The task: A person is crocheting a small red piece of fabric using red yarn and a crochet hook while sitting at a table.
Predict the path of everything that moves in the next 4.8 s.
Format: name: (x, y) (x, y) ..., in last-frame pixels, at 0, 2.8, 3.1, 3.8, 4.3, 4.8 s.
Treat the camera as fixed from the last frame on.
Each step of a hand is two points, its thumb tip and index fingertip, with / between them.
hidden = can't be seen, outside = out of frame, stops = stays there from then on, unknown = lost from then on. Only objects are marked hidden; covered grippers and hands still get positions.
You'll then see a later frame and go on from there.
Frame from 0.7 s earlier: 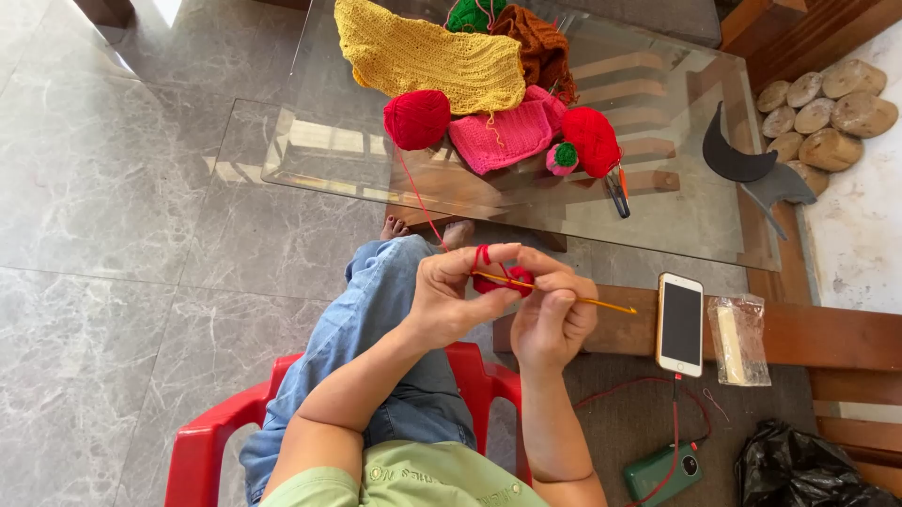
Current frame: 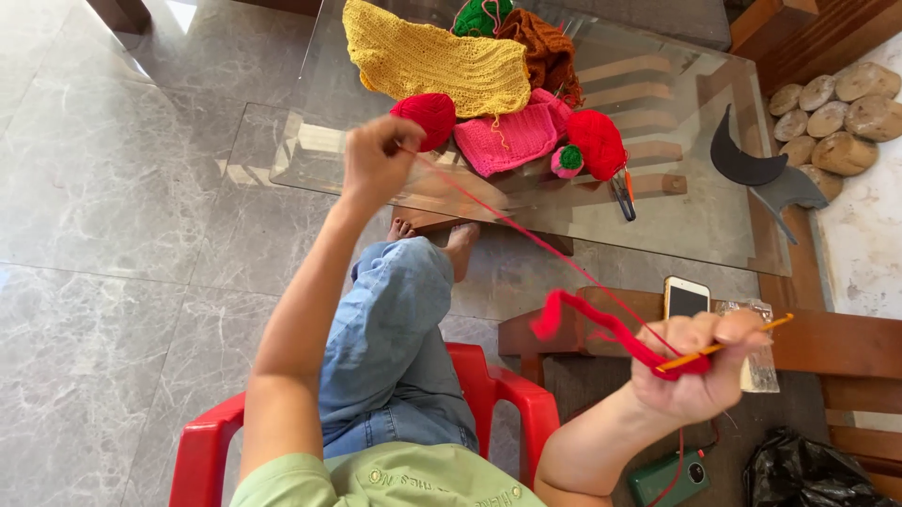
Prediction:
orange crochet hook: (726, 344) (726, 348) (545, 284) (589, 313) (590, 306) (573, 304)
small red crochet piece: (620, 332) (655, 367) (510, 314) (557, 336) (549, 327) (530, 329)
left hand: (407, 144)/(423, 139) (63, 220)/(48, 136) (237, 241)/(234, 189) (524, 297)/(552, 237) (525, 281)/(541, 224) (483, 298)/(469, 307)
right hand: (760, 340)/(726, 335) (735, 338)/(720, 341) (556, 276)/(540, 284) (611, 303)/(583, 313) (611, 297)/(583, 305) (595, 297)/(570, 303)

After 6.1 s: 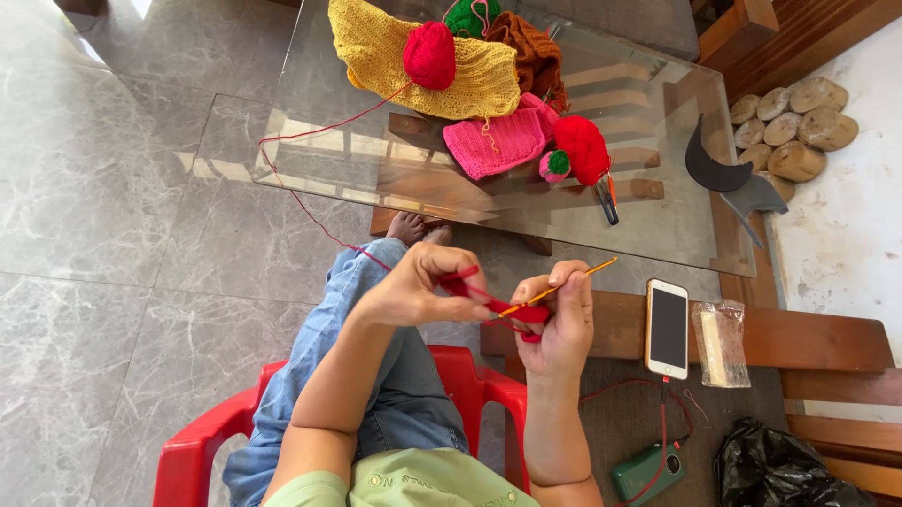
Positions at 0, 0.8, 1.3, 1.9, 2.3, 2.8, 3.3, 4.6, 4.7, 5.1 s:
orange crochet hook: (555, 289) (576, 292) (576, 299) (545, 334) (524, 308) (567, 329) (548, 290) (559, 313) (573, 322) (572, 331)
small red crochet piece: (510, 308) (520, 305) (509, 308) (508, 290) (500, 287) (505, 301) (509, 293) (509, 297) (510, 299) (504, 311)
left hand: (485, 325)/(485, 303) (515, 307)/(520, 249) (496, 302)/(514, 255) (498, 279)/(498, 240) (504, 289)/(493, 224) (492, 288)/(495, 247) (505, 300)/(506, 264) (501, 297)/(484, 213) (499, 298)/(487, 217) (494, 296)/(504, 242)
right hand: (581, 276)/(560, 281) (604, 289)/(581, 291) (596, 298)/(572, 297) (531, 330)/(533, 313) (514, 320)/(514, 294) (578, 328)/(561, 318) (567, 288)/(544, 286) (573, 323)/(548, 306) (588, 336)/(565, 318) (587, 330)/(567, 320)

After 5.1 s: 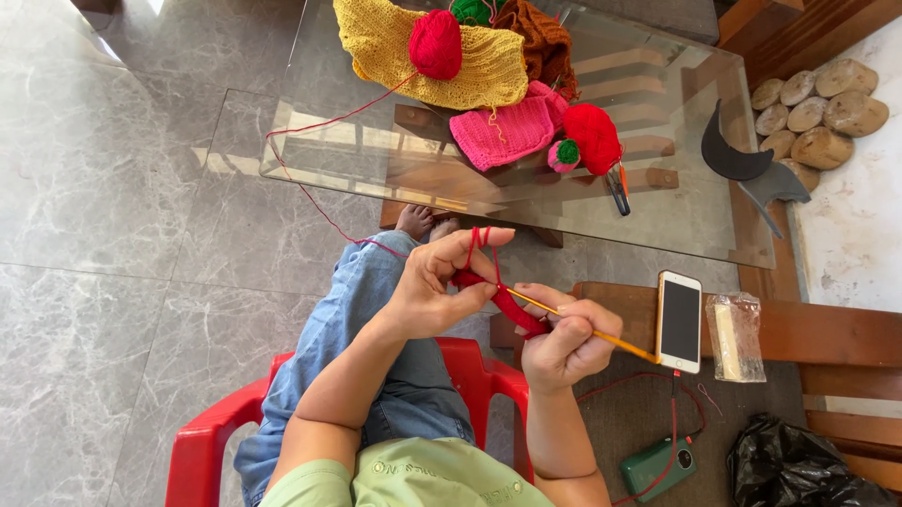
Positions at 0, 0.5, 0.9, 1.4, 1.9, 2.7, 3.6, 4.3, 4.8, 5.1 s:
orange crochet hook: (578, 324) (567, 293) (557, 293) (533, 301) (577, 326) (548, 301) (579, 284) (574, 334) (542, 302) (575, 329)
small red crochet piece: (509, 304) (528, 296) (521, 294) (505, 291) (495, 282) (511, 293) (505, 295) (508, 288) (509, 284) (499, 294)
left hand: (498, 289)/(509, 234) (501, 288)/(505, 254) (515, 302)/(472, 189) (514, 300)/(473, 201) (496, 289)/(477, 193) (520, 288)/(482, 211) (503, 289)/(509, 237) (505, 275)/(504, 229) (509, 286)/(498, 216) (500, 282)/(495, 225)
right hand: (593, 323)/(573, 313) (591, 300)/(567, 292) (583, 299)/(558, 292) (528, 317)/(524, 291) (580, 338)/(558, 313) (556, 313)/(539, 294) (607, 286)/(581, 283) (567, 330)/(558, 309) (547, 323)/(533, 294) (585, 333)/(569, 319)

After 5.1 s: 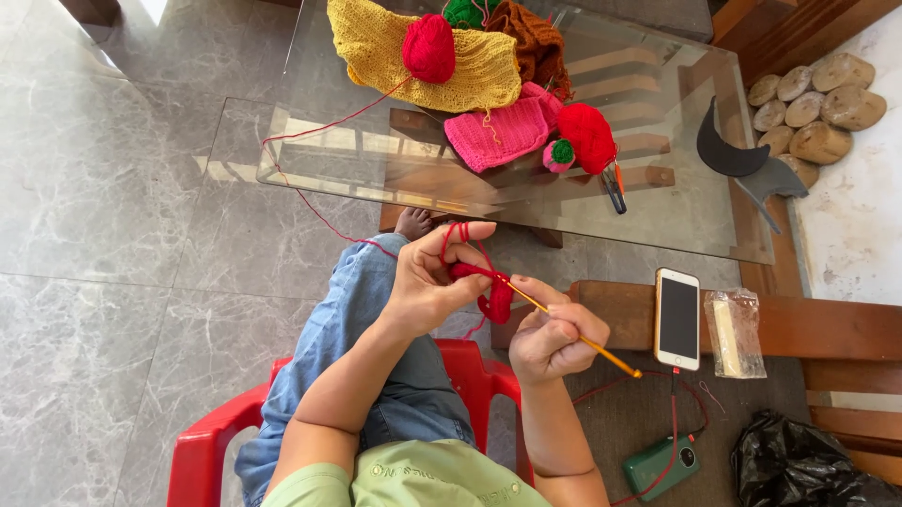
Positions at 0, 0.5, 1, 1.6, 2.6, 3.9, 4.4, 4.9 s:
orange crochet hook: (569, 327) (545, 282) (549, 282) (531, 290) (556, 300) (574, 299) (557, 296) (554, 282)
small red crochet piece: (493, 293) (503, 287) (510, 289) (497, 288) (513, 291) (477, 301) (516, 288) (515, 291)
left hand: (494, 282)/(488, 225) (506, 279)/(496, 230) (509, 291)/(467, 190) (504, 296)/(460, 194) (516, 304)/(496, 213) (483, 299)/(497, 243) (512, 282)/(496, 228) (501, 298)/(501, 242)
right hand: (579, 330)/(563, 317) (555, 279)/(528, 281) (575, 281)/(549, 281) (550, 300)/(530, 280) (564, 306)/(546, 293) (600, 303)/(568, 296) (567, 301)/(544, 291) (586, 285)/(556, 278)

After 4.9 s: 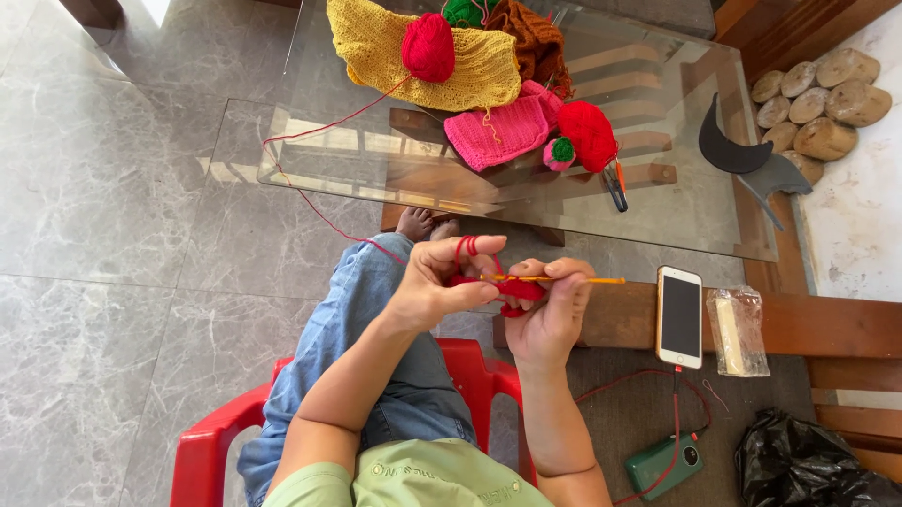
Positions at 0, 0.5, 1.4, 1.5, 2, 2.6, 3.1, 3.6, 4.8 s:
orange crochet hook: (552, 279) (565, 285) (541, 308) (554, 319) (548, 286) (571, 279) (528, 307) (559, 304) (524, 293)
small red crochet piece: (513, 289) (502, 297) (499, 284) (497, 287) (505, 293) (531, 295) (483, 284) (501, 292) (481, 288)
left hand: (499, 296)/(499, 239) (486, 302)/(496, 258) (489, 281)/(483, 234) (485, 282)/(482, 245) (500, 294)/(499, 257) (456, 287)/(462, 289) (503, 289)/(442, 198) (499, 291)/(442, 190) (503, 291)/(470, 207)
right hand: (584, 282)/(555, 276) (590, 282)/(562, 285) (541, 319)/(526, 296) (554, 326)/(538, 306) (570, 287)/(545, 286) (598, 274)/(570, 281) (515, 305)/(511, 291) (579, 313)/(552, 298) (518, 299)/(512, 285)

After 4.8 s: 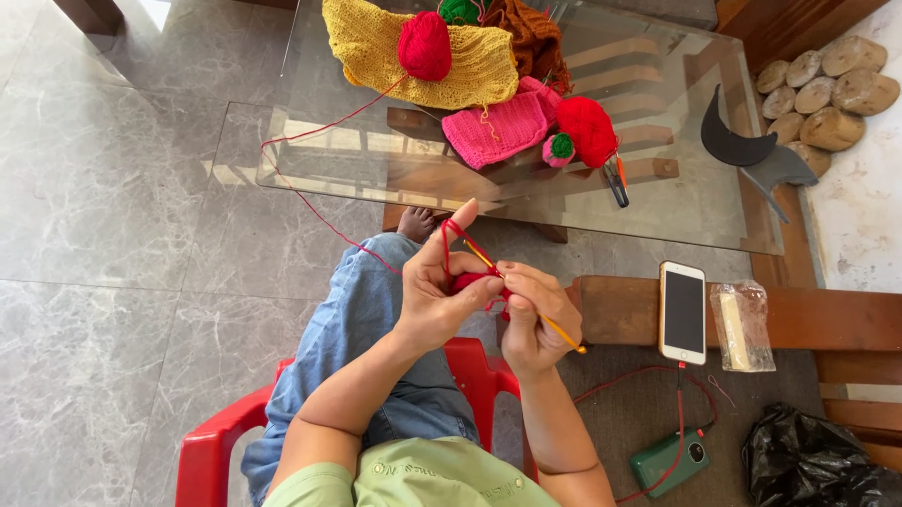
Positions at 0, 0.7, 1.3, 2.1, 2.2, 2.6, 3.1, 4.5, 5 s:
orange crochet hook: (521, 292) (546, 281) (576, 294) (538, 287) (545, 298) (551, 274) (559, 278) (510, 294) (567, 293)
small red crochet piece: (479, 287) (495, 284) (483, 294) (495, 291) (502, 292) (511, 284) (500, 291) (479, 285) (504, 287)
left hand: (501, 290)/(467, 206) (500, 291)/(469, 199) (491, 296)/(478, 202) (511, 295)/(471, 222) (505, 291)/(480, 220) (503, 289)/(495, 218) (484, 289)/(490, 233) (487, 283)/(469, 210) (483, 278)/(484, 238)
right hand: (515, 297)/(510, 284) (565, 287)/(538, 275) (588, 300)/(562, 287) (548, 290)/(527, 282) (546, 298)/(530, 290) (583, 279)/(558, 272) (589, 277)/(563, 276) (511, 311)/(504, 286) (587, 289)/(564, 290)

